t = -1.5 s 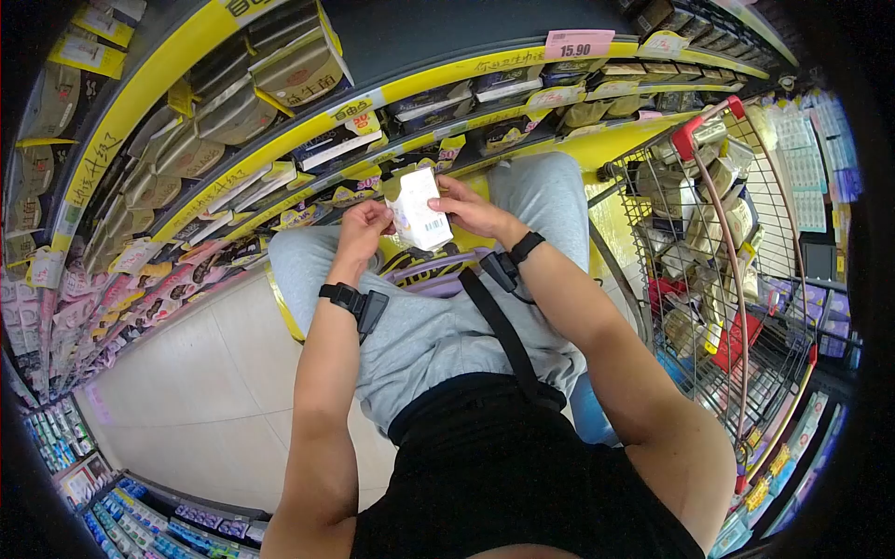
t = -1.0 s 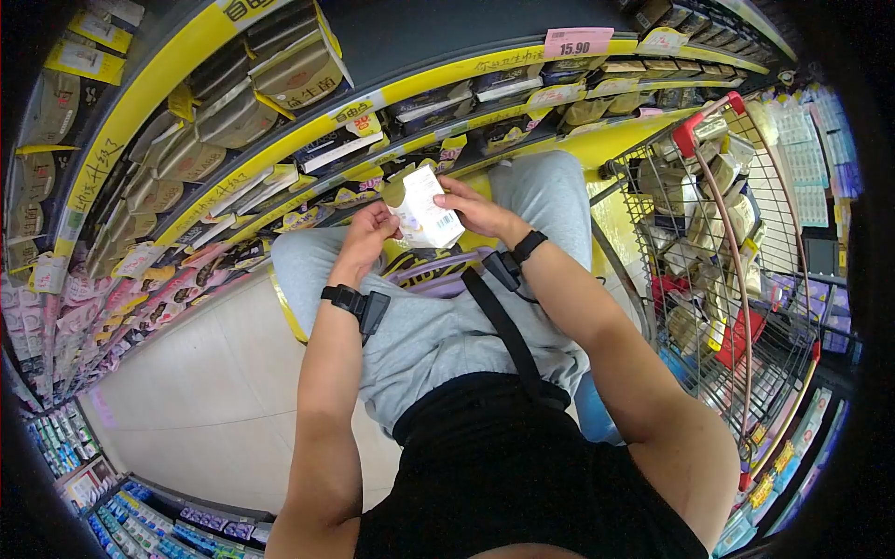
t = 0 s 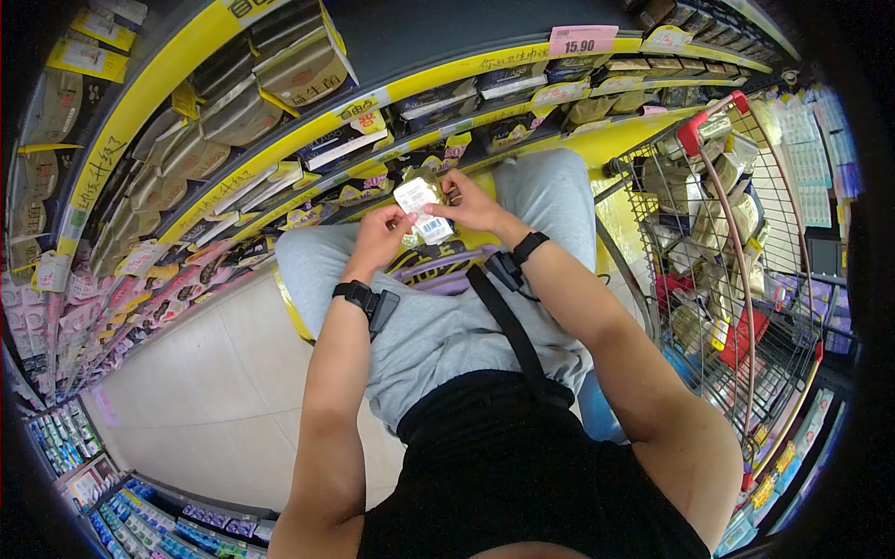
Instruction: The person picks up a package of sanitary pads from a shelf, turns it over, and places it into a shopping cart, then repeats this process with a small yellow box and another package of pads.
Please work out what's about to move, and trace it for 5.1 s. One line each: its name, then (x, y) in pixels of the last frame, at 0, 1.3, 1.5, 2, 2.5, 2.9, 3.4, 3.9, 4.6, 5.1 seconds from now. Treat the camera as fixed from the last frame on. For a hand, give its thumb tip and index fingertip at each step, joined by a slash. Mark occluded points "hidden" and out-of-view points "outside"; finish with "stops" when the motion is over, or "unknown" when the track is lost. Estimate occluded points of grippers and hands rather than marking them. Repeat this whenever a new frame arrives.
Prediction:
white, gold and blue sanitary pad package: (424, 211) (416, 199) (417, 200) (420, 202) (417, 203) (416, 203) (420, 198) (423, 209) (417, 188) (417, 199)
left hand: (415, 218)/(412, 224) (403, 206)/(401, 213) (403, 207)/(398, 208) (408, 210)/(402, 206) (408, 210)/(400, 209) (410, 209)/(402, 207) (408, 207)/(404, 204) (401, 205)/(398, 197) (387, 191)/(390, 188) (387, 193)/(394, 205)
right hand: (429, 208)/(446, 193) (436, 194)/(434, 186) (438, 194)/(433, 188) (437, 196)/(433, 190) (435, 191)/(429, 189) (433, 193)/(431, 193) (437, 184)/(432, 181) (432, 197)/(423, 197) (442, 176)/(445, 181) (431, 187)/(430, 186)

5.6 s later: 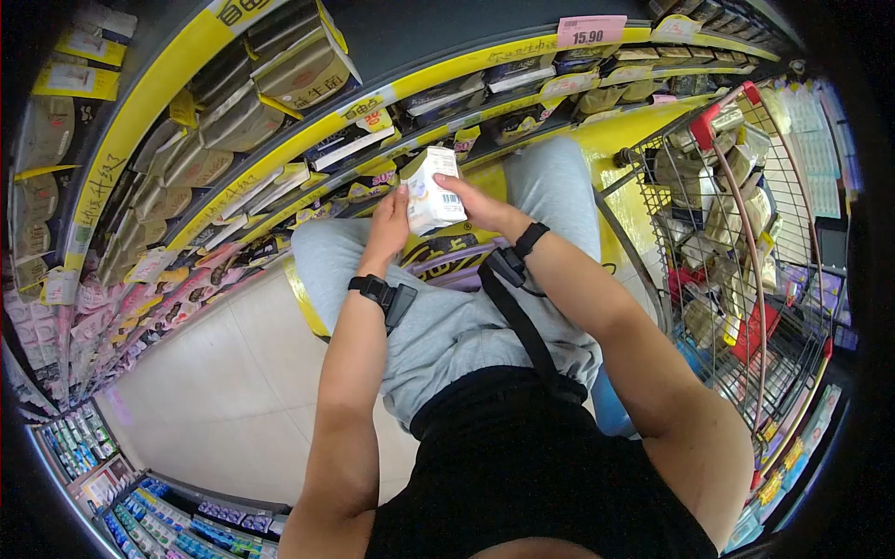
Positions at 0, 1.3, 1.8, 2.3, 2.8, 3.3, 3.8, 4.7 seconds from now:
white, gold and blue sanitary pad package: (434, 190) (658, 114) (751, 182) stops
small gold and black pack with yellow label: hidden hidden hidden hidden (164, 137) (269, 189) (466, 189) (442, 193)
left hand: (405, 186)/(413, 194) (434, 224)/(434, 221) (430, 225)/(430, 226) (268, 212)/(250, 214) (183, 128)/(139, 136) (304, 239)/(233, 210) (471, 232)/(447, 192) (424, 211)/(418, 195)
right hand: (436, 176)/(420, 180) (729, 160)/(682, 111) (623, 116)/(544, 117) (418, 181)/(425, 188) (419, 201)/(424, 202) (430, 213)/(431, 211) (461, 179)/(456, 155) (450, 186)/(443, 166)

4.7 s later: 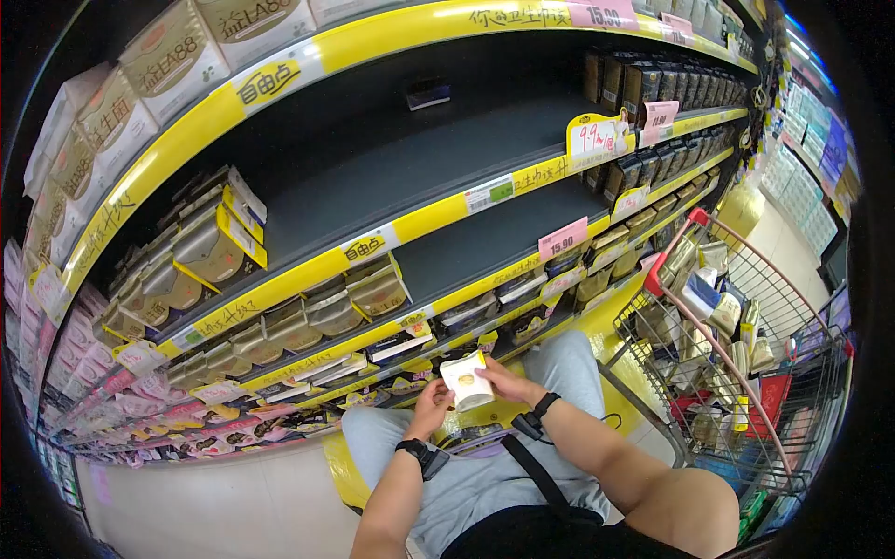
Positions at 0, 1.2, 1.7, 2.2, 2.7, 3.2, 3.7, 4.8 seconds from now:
right hand: (473, 374)/(468, 361) (476, 367)/(474, 375) (467, 382)/(464, 373) (471, 375)/(469, 367) (479, 363)/(478, 368) (470, 383)/(474, 369) (478, 366)/(473, 372) (464, 396)/(461, 383)

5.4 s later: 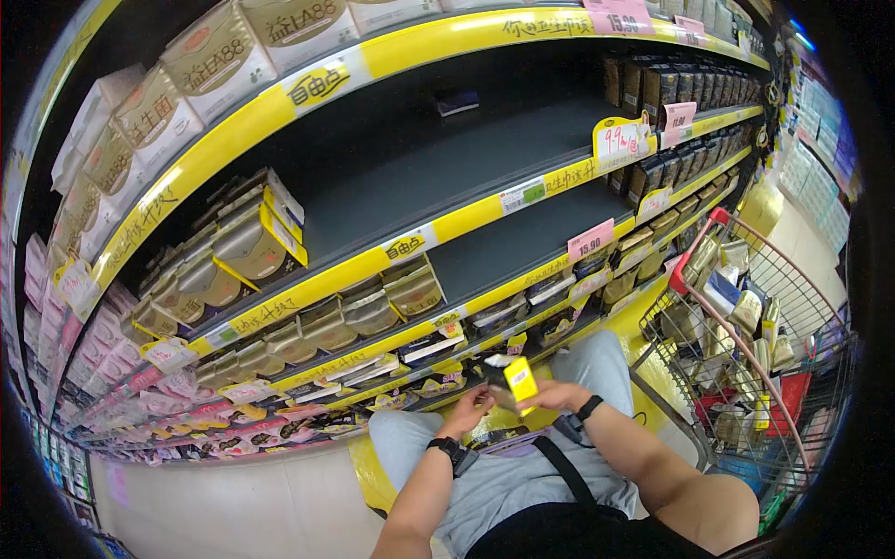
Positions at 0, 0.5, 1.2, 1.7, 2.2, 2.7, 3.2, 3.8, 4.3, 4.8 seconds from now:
small gold and black pack with yellow label: (512, 383) (751, 252) (723, 235) stops
gold and white pad pack with yellow label: (259, 247) (259, 247) (259, 247) (259, 247) (261, 249) (285, 290) (503, 414) (497, 402) (500, 382) (492, 394)
left hand: (495, 400)/(492, 389) (501, 399)/(500, 399) (457, 378)/(457, 376) (331, 336)/(320, 323) (287, 280)/(241, 229) (289, 334)/(276, 302) (509, 414)/(511, 390) (510, 397)/(489, 382) (486, 389)/(481, 380) (506, 400)/(495, 388)
right hand: (519, 403)/(508, 388) (759, 280)/(730, 235) (555, 320)/(503, 339) (514, 346)/(500, 370) (515, 356)/(513, 372) (506, 370)/(506, 378) (505, 412)/(496, 420) (506, 383)/(491, 392) (516, 368)/(501, 371) (499, 388)/(493, 390)

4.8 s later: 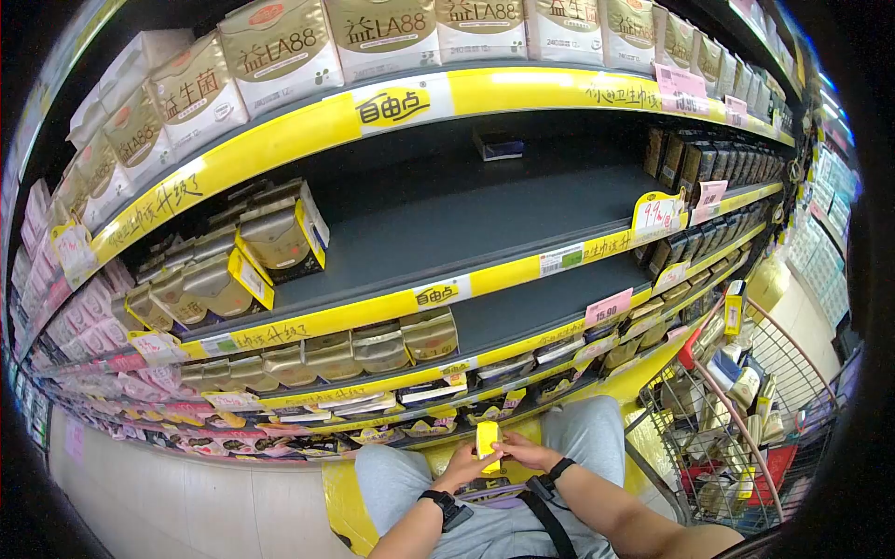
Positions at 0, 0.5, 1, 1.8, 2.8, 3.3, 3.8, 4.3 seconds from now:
left hand: (503, 455)/(491, 441) (477, 445)/(478, 433) (496, 454)/(480, 438) (487, 440)/(476, 426) (475, 435)/(461, 424) (483, 442)/(471, 436) (468, 432)/(473, 432) (478, 438)/(477, 440)
right hand: (496, 442)/(488, 442) (508, 427)/(494, 427) (492, 440)/(483, 435) (497, 423)/(488, 425) (500, 427)/(494, 423) (494, 432)/(481, 441) (501, 423)/(487, 427) (496, 429)/(484, 434)

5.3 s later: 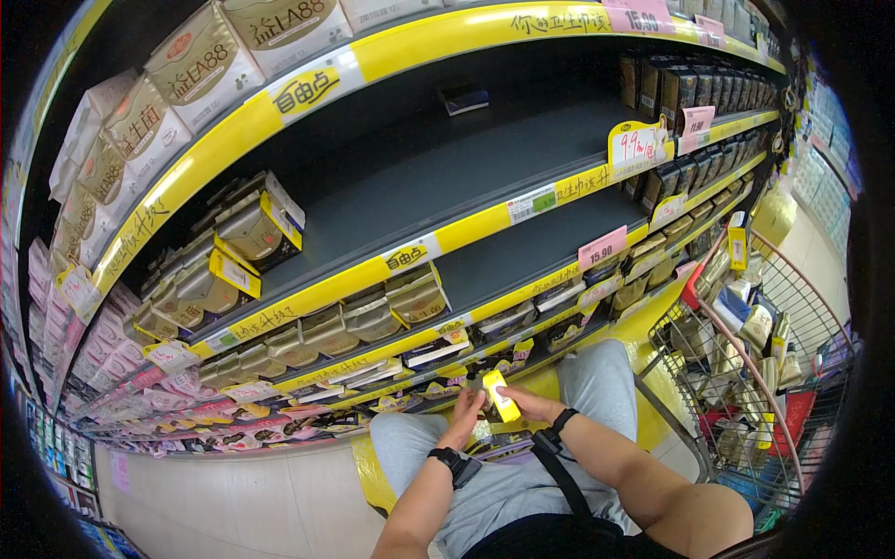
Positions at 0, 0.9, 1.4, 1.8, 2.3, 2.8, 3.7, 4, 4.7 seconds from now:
gold and white pad pack with yellow label: (498, 397) (486, 399) (476, 402) (476, 404) (479, 403) (488, 401) (772, 374) hidden hidden
left hand: (481, 392)/(480, 388) (478, 389)/(460, 381) (449, 385)/(455, 383) (453, 384)/(456, 382) (450, 385)/(467, 384) (461, 386)/(470, 389) (488, 386)/(502, 388) (471, 389)/(486, 390) (299, 315)/(294, 312)
right hand: (498, 388)/(486, 396) (492, 409)/(492, 391) (492, 419)/(483, 400) (491, 424)/(487, 404) (493, 406)/(483, 405) (493, 401)/(491, 390) (636, 327)/(607, 326) (515, 358)/(499, 372) (481, 409)/(486, 411)

